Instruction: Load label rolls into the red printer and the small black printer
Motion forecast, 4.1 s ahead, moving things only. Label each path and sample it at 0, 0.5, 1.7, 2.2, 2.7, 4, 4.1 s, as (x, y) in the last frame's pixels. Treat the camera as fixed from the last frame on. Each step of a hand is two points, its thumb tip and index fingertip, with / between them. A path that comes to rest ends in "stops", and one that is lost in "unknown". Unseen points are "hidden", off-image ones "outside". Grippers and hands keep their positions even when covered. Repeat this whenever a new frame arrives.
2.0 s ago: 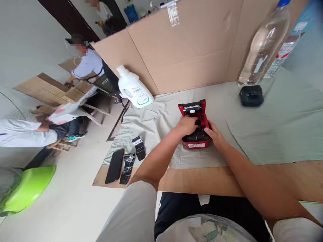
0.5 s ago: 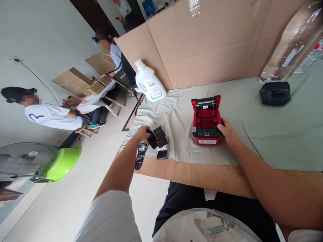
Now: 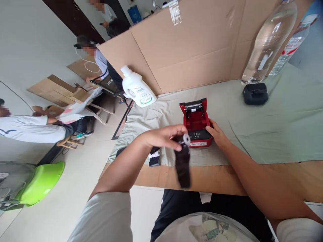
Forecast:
red label printer: (196, 129) (196, 129) (197, 129) (197, 129) (196, 127) (148, 111) (148, 111)
black label roll: (182, 148) (198, 125) hidden hidden hidden hidden hidden
left hand: (182, 150)/(188, 139) (199, 128)/(200, 124) (184, 123)/(178, 120) (186, 124)/(180, 118) (184, 126)/(183, 117) (177, 117)/(176, 115) (184, 121)/(185, 121)

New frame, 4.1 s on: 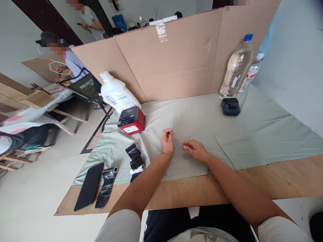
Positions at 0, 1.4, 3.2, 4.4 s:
small black printer: (231, 107) (175, 140) (188, 148) (186, 154)
left hand: (171, 132)/(171, 131) (166, 137)/(175, 133) (179, 140)/(185, 143) (189, 155)/(191, 150)
right hand: (183, 148)/(181, 146) (174, 151)/(180, 134) (193, 131)/(190, 133) (189, 134)/(188, 140)

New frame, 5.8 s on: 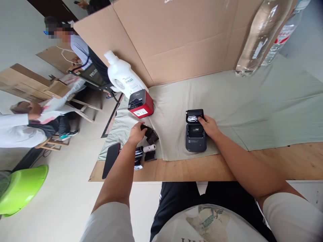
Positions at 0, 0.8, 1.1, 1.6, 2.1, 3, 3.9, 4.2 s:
small black printer: (195, 135) (197, 135) (197, 135) (197, 135) (195, 134) (195, 133) (191, 131) (188, 129)
black label roll: (149, 133) (197, 133) (196, 133) (196, 133) (197, 130) (194, 130) (195, 142) (195, 142)
left hand: (147, 129)/(146, 124) (198, 134)/(200, 128) (198, 133)/(196, 129) (200, 133)/(191, 132) (197, 133)/(195, 129) (193, 131)/(188, 119) (190, 129)/(186, 119) (188, 128)/(183, 117)
right hand: (198, 117)/(196, 120) (198, 117)/(199, 123) (198, 117)/(199, 122) (198, 117)/(197, 121) (197, 117)/(201, 123) (198, 116)/(199, 121) (192, 125)/(191, 118) (190, 126)/(190, 122)

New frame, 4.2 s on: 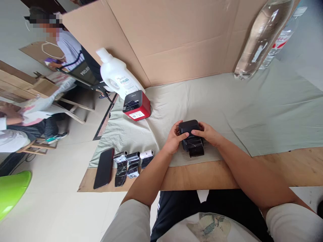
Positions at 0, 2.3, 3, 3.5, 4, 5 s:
red label printer: (137, 106) (184, 110) (190, 116) (190, 115) (192, 117) (192, 118)
small black printer: (190, 135) (246, 86) stops
black label roll: hidden hidden hidden (190, 117) (192, 114) (134, 146)
left hand: (189, 133)/(182, 121) (177, 118)/(173, 111) (179, 121)/(178, 106) (180, 122)/(176, 108) (192, 116)/(195, 112) (134, 145)/(138, 137)
right hand: (190, 131)/(190, 126) (187, 130)/(195, 110) (193, 120)/(201, 104) (194, 119)/(201, 104) (210, 111)/(203, 106) (207, 110)/(202, 109)

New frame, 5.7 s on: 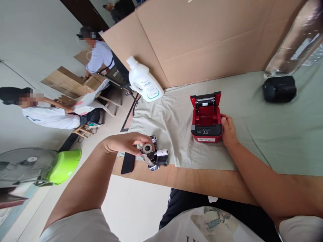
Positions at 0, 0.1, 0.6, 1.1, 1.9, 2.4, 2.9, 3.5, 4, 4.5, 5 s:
red label printer: (207, 124) (207, 124) (205, 124) (205, 123) (206, 122) (206, 123) (186, 112) (156, 101) stops
small black printer: (279, 89) (279, 89) (279, 89) (279, 89) (279, 89) (279, 89) (279, 89) (279, 89) (279, 89) (276, 87) (230, 101)
black label roll: (146, 149) (160, 154) (207, 121) (204, 124) hidden hidden hidden hidden hidden hidden hidden
left hand: (142, 156)/(152, 152) (155, 162)/(169, 155) (207, 123)/(209, 119) (197, 104)/(196, 93) (197, 132)/(197, 123) (195, 130)/(194, 118) (168, 112)/(175, 110) (142, 102)/(146, 103) (189, 119)/(193, 122) (200, 122)/(201, 126) (203, 122)/(203, 122)
right hand: (223, 117)/(219, 115) (223, 117)/(219, 115) (223, 117)/(219, 115) (224, 117)/(219, 115) (214, 128)/(211, 122) (229, 119)/(221, 116) (206, 128)/(203, 120) (203, 129)/(201, 124) (203, 135)/(200, 134) (256, 90)/(269, 79) (225, 111)/(236, 93)

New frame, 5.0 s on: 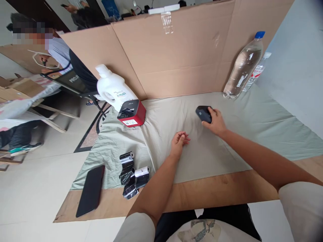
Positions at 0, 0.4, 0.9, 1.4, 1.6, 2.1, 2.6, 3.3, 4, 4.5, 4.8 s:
small black printer: (204, 114) (186, 138) (189, 139) (191, 139) (193, 141) (191, 146) (190, 145) (192, 146) (189, 147) stops
black label roll: hidden hidden hidden hidden (194, 147) (194, 147) (194, 147) (196, 146) (153, 170) (142, 162) (146, 165)
left hand: (185, 133)/(185, 133) (173, 131)/(183, 130) (179, 131)/(186, 131) (180, 131)/(186, 130) (182, 133)/(187, 131) (182, 134)/(182, 138) (181, 135)/(179, 140) (196, 141)/(192, 147) (156, 161)/(156, 155) (139, 150)/(139, 145) (128, 157)/(129, 150)
right hand: (202, 122)/(208, 108) (186, 141)/(193, 126) (189, 140)/(195, 125) (193, 139)/(195, 126) (199, 133)/(197, 130) (197, 133)/(194, 134) (193, 138)/(191, 134) (194, 134)/(190, 135) stops

